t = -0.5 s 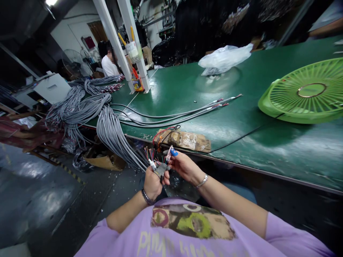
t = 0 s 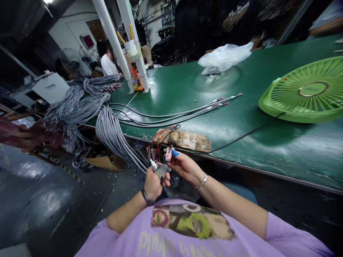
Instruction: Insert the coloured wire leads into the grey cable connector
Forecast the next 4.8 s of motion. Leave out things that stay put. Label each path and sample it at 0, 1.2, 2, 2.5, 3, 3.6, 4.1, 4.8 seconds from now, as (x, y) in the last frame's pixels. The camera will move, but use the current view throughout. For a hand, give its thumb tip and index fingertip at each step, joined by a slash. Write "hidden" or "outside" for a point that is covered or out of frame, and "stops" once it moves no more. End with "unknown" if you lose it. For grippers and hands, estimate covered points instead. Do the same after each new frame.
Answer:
grey cable connector with coloured wire leads: (161, 170) (160, 170) (164, 182) (159, 176) (159, 168) (160, 168) (158, 175) (160, 178)
left hand: (167, 165)/(168, 172) (165, 165)/(166, 170) (171, 176)/(169, 184) (164, 169)/(164, 176) (163, 163)/(164, 168) (162, 163)/(164, 168) (163, 170)/(162, 175) (165, 172)/(166, 180)
right hand: (171, 151)/(169, 153) (170, 151)/(167, 153) (169, 170)/(170, 172) (173, 162)/(173, 166) (175, 149)/(170, 158) (174, 147)/(167, 153) (176, 162)/(170, 167) (168, 170)/(169, 172)

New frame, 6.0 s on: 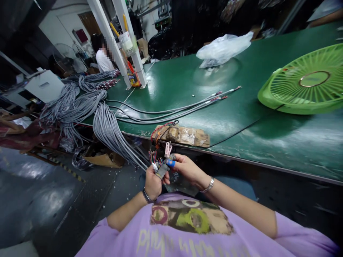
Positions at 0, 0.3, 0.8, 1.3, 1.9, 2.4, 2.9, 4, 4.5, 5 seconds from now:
grey cable connector with coloured wire leads: (161, 171) (159, 171) (159, 172) (159, 172) (159, 173) (160, 166) (160, 166) (160, 166) (158, 169) (158, 164)
left hand: (166, 165)/(166, 172) (164, 164)/(164, 171) (163, 166)/(164, 172) (164, 167)/(164, 173) (165, 169)/(164, 174) (164, 162)/(165, 166) (165, 162)/(165, 165) (164, 161)/(163, 165) (162, 164)/(162, 167) (162, 159)/(159, 163)
right hand: (169, 162)/(168, 164) (168, 163)/(169, 165) (167, 163)/(168, 164) (167, 165)/(168, 165) (173, 154)/(173, 161) (172, 148)/(168, 155) (171, 142)/(166, 149) (172, 144)/(165, 150) (176, 149)/(168, 156) (171, 144)/(167, 152)

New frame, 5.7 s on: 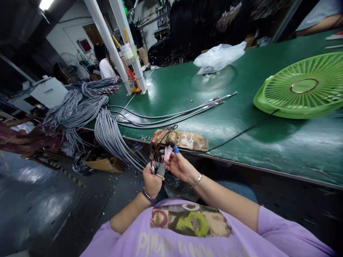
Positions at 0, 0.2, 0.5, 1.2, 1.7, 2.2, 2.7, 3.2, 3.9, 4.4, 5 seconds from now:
grey cable connector with coloured wire leads: (160, 169) (158, 172) (155, 175) (156, 180) (175, 193) (165, 199) (164, 187) (168, 185) (158, 176) (162, 179) (160, 178)
left hand: (165, 165)/(161, 169) (161, 167)/(159, 172) (160, 169)/(157, 176) (158, 176)/(163, 175) (183, 203)/(184, 198) (172, 202)/(177, 195) (173, 186)/(174, 179) (178, 186)/(175, 183) (164, 171)/(163, 178) (169, 176)/(168, 185) (165, 173)/(164, 181)
right hand: (173, 146)/(166, 152) (176, 149)/(169, 157) (174, 158)/(169, 164) (175, 173)/(173, 173) (182, 200)/(176, 189) (176, 184)/(175, 186) (169, 183)/(173, 179) (165, 179)/(171, 178) (168, 170)/(173, 176) (166, 172)/(169, 173) (166, 171)/(169, 173)

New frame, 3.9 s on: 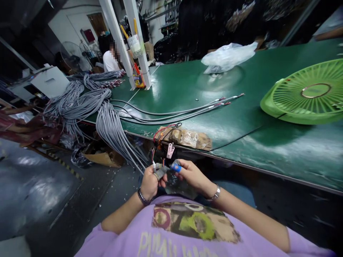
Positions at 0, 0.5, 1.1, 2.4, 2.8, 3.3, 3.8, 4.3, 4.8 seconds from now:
left hand: (166, 167)/(165, 174) (171, 172)/(169, 181) (167, 169)/(166, 177) (162, 166)/(161, 172) (165, 164)/(164, 168) (167, 163)/(165, 167) (169, 167)/(166, 172) (167, 161)/(165, 167) (166, 161)/(167, 167)
right hand: (171, 166)/(175, 172) (168, 168)/(171, 170) (169, 167)/(171, 170) (172, 162)/(174, 167) (173, 149)/(170, 156) (174, 143)/(168, 149) (176, 144)/(167, 152) (175, 146)/(169, 153) (175, 144)/(167, 148)

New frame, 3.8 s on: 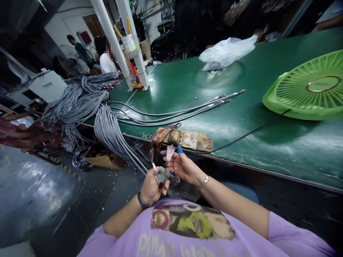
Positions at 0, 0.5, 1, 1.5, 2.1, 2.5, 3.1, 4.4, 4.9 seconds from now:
grey cable connector with coloured wire leads: (162, 176) (161, 171) (163, 171) (162, 172) (162, 171) (163, 170) (162, 174) (157, 172) (160, 169)
left hand: (168, 171)/(166, 176) (166, 165)/(165, 171) (165, 165)/(166, 171) (167, 166)/(167, 172) (166, 164)/(166, 170) (168, 164)/(167, 171) (166, 168)/(165, 174) (162, 167)/(162, 171) (165, 164)/(163, 168)

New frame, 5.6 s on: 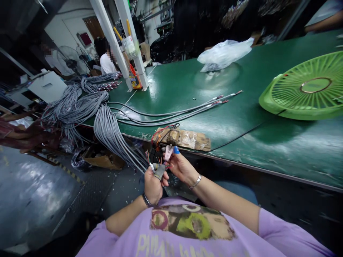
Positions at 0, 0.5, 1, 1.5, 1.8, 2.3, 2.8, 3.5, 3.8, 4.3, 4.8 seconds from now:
grey cable connector with coloured wire leads: (159, 171) (162, 180) (160, 175) (157, 177) (156, 175) (157, 175) (154, 172) (157, 176) (156, 175) (158, 178) (158, 177)
left hand: (163, 165)/(162, 171) (168, 175)/(166, 181) (165, 169)/(165, 175) (163, 170)/(165, 177) (161, 169)/(162, 174) (161, 169)/(163, 174) (157, 166)/(160, 170) (162, 170)/(163, 175) (161, 170)/(161, 175) (165, 173)/(165, 179) (163, 171)/(163, 176)
right hand: (174, 146)/(167, 150) (164, 171)/(167, 172) (170, 172)/(171, 171) (163, 167)/(166, 170) (162, 164)/(166, 169) (163, 165)/(167, 170) (166, 170)/(168, 173) (165, 166)/(168, 168) (168, 168)/(167, 168) (167, 171)/(167, 172) (167, 170)/(168, 172)

